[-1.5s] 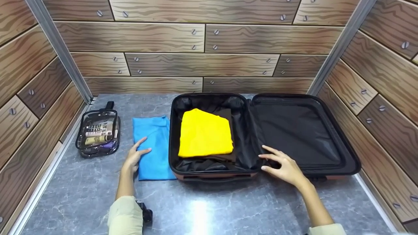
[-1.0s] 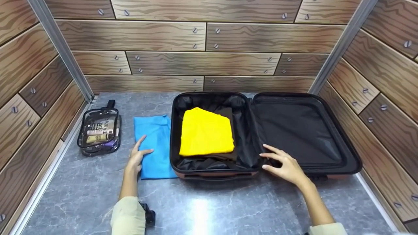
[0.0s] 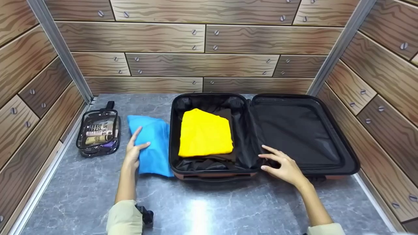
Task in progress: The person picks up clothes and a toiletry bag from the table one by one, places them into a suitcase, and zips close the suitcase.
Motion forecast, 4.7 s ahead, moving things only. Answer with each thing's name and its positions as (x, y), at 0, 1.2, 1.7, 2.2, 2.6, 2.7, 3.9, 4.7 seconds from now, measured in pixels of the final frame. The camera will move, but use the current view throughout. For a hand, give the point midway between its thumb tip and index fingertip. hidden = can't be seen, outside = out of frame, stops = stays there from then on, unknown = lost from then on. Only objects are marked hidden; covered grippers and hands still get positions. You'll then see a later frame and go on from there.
folded blue garment: (152, 145) (148, 136) (147, 133) (147, 130) (150, 128) (152, 127) (168, 126) (184, 125)
left hand: (154, 138) (148, 127) (147, 124) (146, 121) (148, 119) (149, 118) (166, 117) (181, 115)

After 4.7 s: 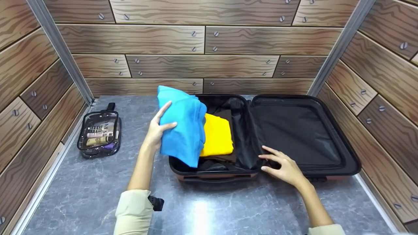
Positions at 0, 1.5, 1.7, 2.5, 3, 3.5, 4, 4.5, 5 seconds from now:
folded blue garment: (184, 126) (205, 126) (208, 127) (221, 126) (222, 130) (217, 135) stops
left hand: (181, 116) (204, 116) (208, 116) (220, 116) (222, 120) (219, 127) (213, 135) (212, 136) (202, 134)

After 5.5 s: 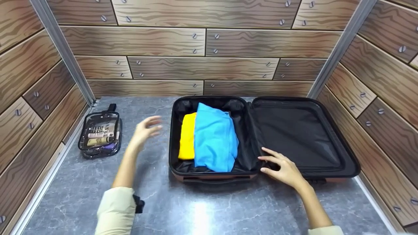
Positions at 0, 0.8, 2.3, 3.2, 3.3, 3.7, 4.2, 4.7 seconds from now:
clear toiletry bag with black trim: (101, 134) (101, 134) (102, 135) (108, 139) (109, 139) (110, 140) (112, 139) (118, 134)
left hand: (168, 125) (104, 140) (102, 148) (113, 148) (113, 148) (113, 149) (114, 148) (118, 144)

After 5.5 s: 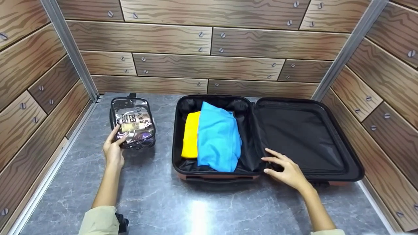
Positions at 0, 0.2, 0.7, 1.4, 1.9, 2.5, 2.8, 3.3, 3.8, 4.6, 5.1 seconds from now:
clear toiletry bag with black trim: (133, 123) (135, 121) (141, 117) (158, 113) (169, 115) (177, 115) (182, 116) (190, 117) (196, 118) (205, 118) (212, 120)
left hand: (131, 134) (132, 132) (137, 128) (152, 124) (162, 125) (170, 126) (175, 126) (183, 126) (188, 127) (197, 127) (204, 128)

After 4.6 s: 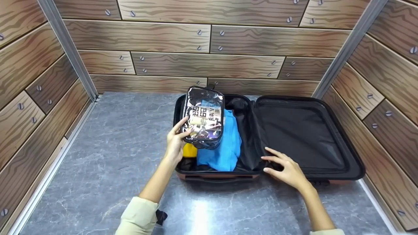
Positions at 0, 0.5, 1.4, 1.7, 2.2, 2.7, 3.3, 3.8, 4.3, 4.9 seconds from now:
clear toiletry bag with black trim: (204, 117) (211, 119) (221, 122) (227, 124) (230, 129) (232, 133) (237, 133) stops
left hand: (196, 127) (203, 127) (215, 130) (219, 131) (224, 137) (229, 142) (239, 149) (226, 144) (195, 153) (192, 161)

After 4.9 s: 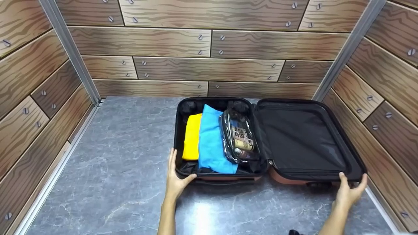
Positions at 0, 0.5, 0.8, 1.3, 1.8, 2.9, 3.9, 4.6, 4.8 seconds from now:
rose-gold suitcase lid with black lining: (308, 140) (308, 140) (310, 138) (313, 134) (316, 127) (314, 112) (299, 103) (286, 101) (281, 100)
right hand: (356, 174) (355, 175) (358, 170) (365, 161) (370, 151) (357, 130) (318, 123) (297, 123) (290, 124)

